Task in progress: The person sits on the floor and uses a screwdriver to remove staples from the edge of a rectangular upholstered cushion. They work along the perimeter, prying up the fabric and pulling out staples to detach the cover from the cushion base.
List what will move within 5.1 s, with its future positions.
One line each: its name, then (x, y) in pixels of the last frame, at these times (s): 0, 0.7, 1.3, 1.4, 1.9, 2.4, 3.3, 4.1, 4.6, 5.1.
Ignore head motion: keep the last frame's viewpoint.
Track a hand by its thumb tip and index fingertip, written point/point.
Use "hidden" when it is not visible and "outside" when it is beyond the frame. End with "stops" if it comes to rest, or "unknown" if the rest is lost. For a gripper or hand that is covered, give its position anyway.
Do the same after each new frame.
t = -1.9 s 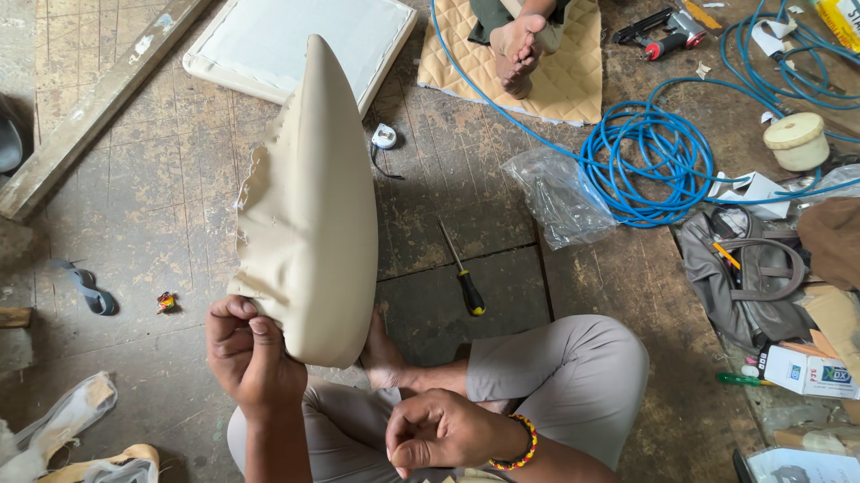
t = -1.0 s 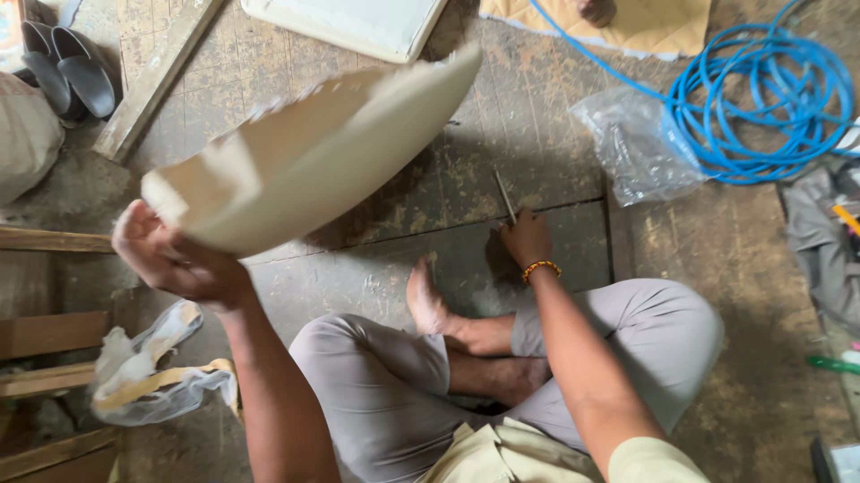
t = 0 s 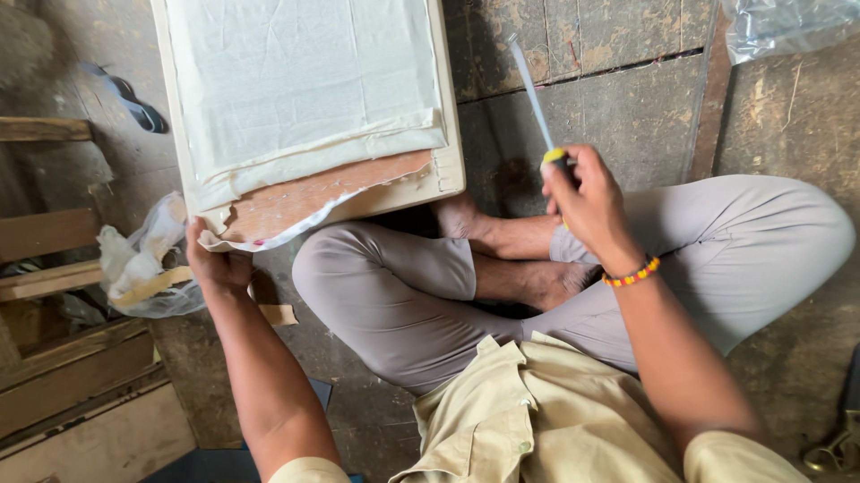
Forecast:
cream upholstered cushion: (309, 91) (336, 95) (293, 134) (288, 138) (286, 158) (285, 139) (284, 128) (274, 139) (277, 149) (266, 143)
black and yellow screwdriver: (550, 145) (530, 213) (429, 212) (413, 213) (414, 235) (429, 233) (423, 193) (375, 183) (371, 186) (395, 199)
left hand: (188, 208)/(207, 186) (223, 174)/(233, 165) (161, 157)/(172, 179) (155, 161)/(169, 182) (151, 165)/(179, 167) (150, 148)/(178, 166) (149, 143)/(176, 160) (133, 139)/(157, 173) (135, 142)/(155, 178) (126, 134)/(144, 165)
right hand: (545, 168)/(554, 157) (559, 238)/(543, 208) (476, 246)/(457, 213) (459, 245)/(443, 212) (449, 254)/(435, 226) (457, 252)/(451, 224) (455, 213)/(444, 184) (422, 217)/(400, 178) (422, 224)/(400, 193) (440, 231)/(417, 200)

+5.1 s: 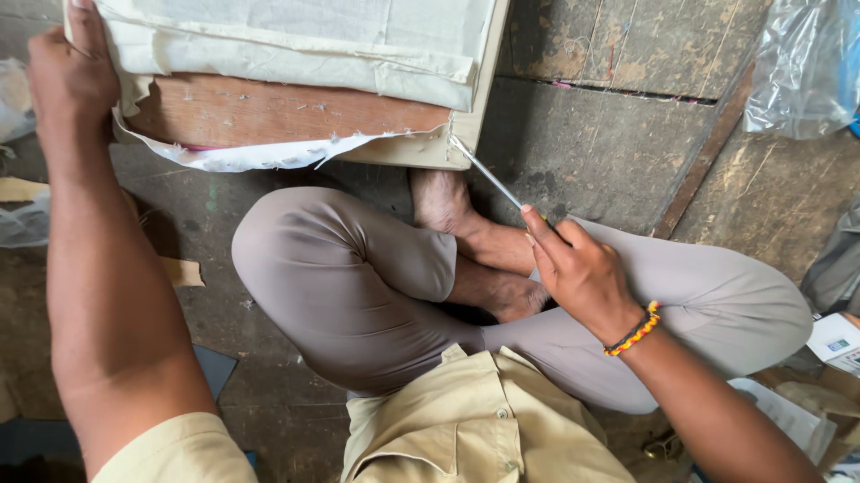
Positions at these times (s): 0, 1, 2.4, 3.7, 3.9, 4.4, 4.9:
cream upholstered cushion: (290, 56) (289, 39) (293, 38) (301, 43) (300, 44) (294, 57) (296, 45)
black and yellow screwdriver: (520, 207) (493, 223) (518, 211) (546, 174) (544, 169) (535, 177) (526, 188)
left hand: outside/(86, 30) outside/(83, 22) outside/(89, 31) outside/(90, 32) outside/(84, 33) outside/(79, 33) outside/(67, 20)
right hand: (535, 242)/(523, 206) (494, 248)/(500, 215) (516, 230)/(525, 203) (563, 211)/(552, 171) (567, 209)/(550, 164) (552, 210)/(540, 171) (528, 215)/(527, 179)

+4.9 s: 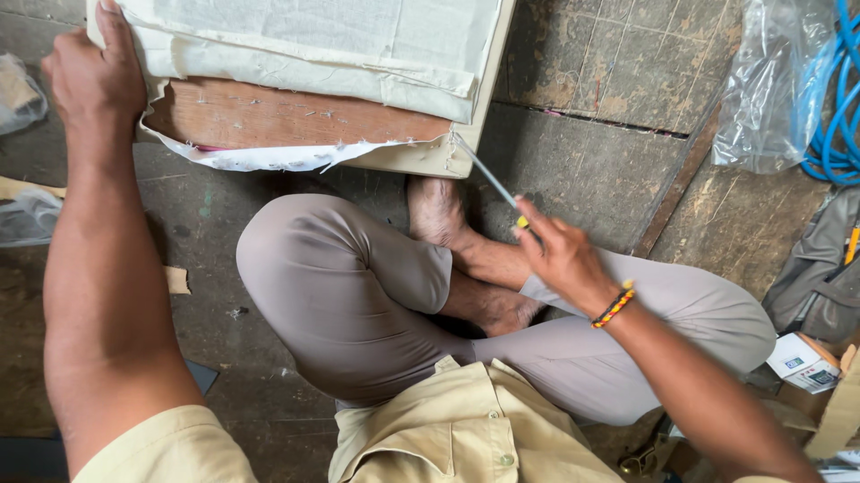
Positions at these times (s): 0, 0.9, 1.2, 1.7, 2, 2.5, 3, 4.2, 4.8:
cream upholstered cushion: (304, 60) (319, 44) (322, 47) (317, 56) (318, 55) (318, 35) (323, 27) (334, 29) (331, 32)
black and yellow screwdriver: (516, 208) (512, 203) (537, 203) (531, 192) (511, 217) (519, 232) (507, 233) (516, 208) (555, 207)
left hand: outside/(78, 21) outside/(105, 32) outside/(105, 29) (121, 4)/(107, 40) (122, 1)/(115, 34) outside/(130, 49) (138, 13)/(156, 63) (172, 35)/(172, 80) (172, 48)/(172, 99)
right hand: (517, 233)/(518, 200) (505, 229)/(507, 195) (536, 223)/(538, 188) (525, 207)/(526, 197) (529, 215)/(501, 232) (510, 254)/(524, 225) (499, 254)/(513, 228) (519, 205)/(502, 189) (553, 242)/(562, 201)

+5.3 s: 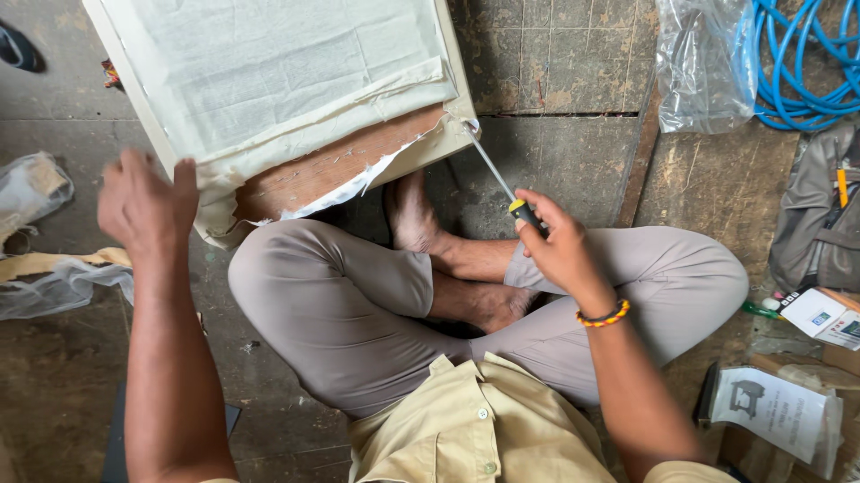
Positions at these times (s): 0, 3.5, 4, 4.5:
cream upholstered cushion: (279, 78) hidden hidden (271, 98)
black and yellow screwdriver: (513, 199) (483, 171) (469, 170) (466, 160)
right hand: (521, 224)/(519, 191) (478, 203)/(487, 172) (458, 193)/(475, 162) (459, 173)/(468, 148)

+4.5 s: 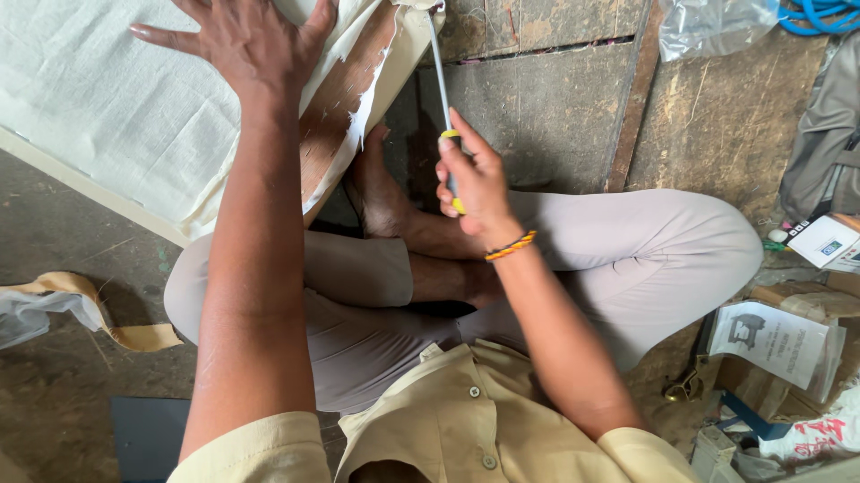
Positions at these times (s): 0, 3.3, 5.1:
cream upholstered cushion: (188, 83) (200, 88) (207, 94)
black and yellow screwdriver: (447, 125) (472, 170) (503, 164)
left hand: outside (470, 59)/(450, 43) (456, 58)/(448, 53)
right hand: (440, 143)/(448, 108) (487, 178)/(469, 174) (508, 191)/(512, 161)

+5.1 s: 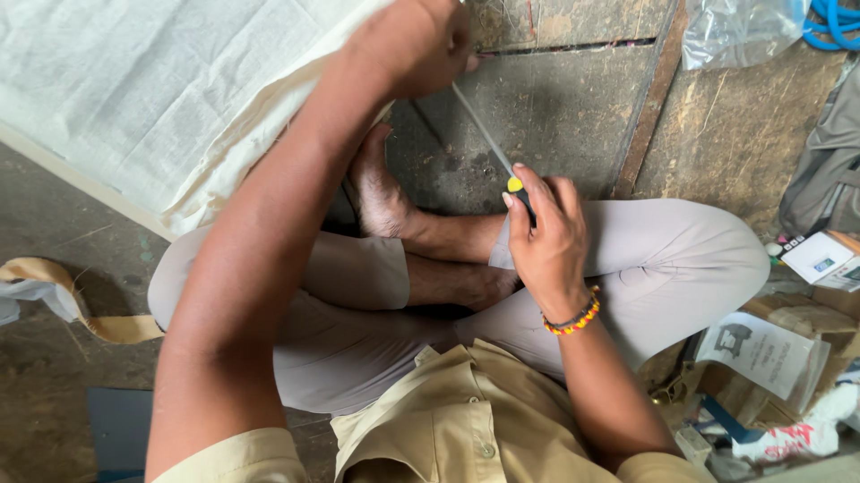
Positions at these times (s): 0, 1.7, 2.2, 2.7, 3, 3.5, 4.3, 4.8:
cream upholstered cushion: (195, 78) hidden hidden (185, 13) (185, 13) (173, 8) (176, 26) (171, 42)
black and yellow screwdriver: (509, 170) (473, 119) (451, 125) (469, 165) (474, 198) (530, 135) (493, 124) (474, 110)
right hand: (512, 198)/(518, 168) (480, 136)/(473, 116) (466, 142)/(441, 127) (492, 180)/(461, 178) (494, 214)/(467, 207) (523, 170)/(542, 131) (497, 156)/(503, 119) (478, 130)/(481, 102)

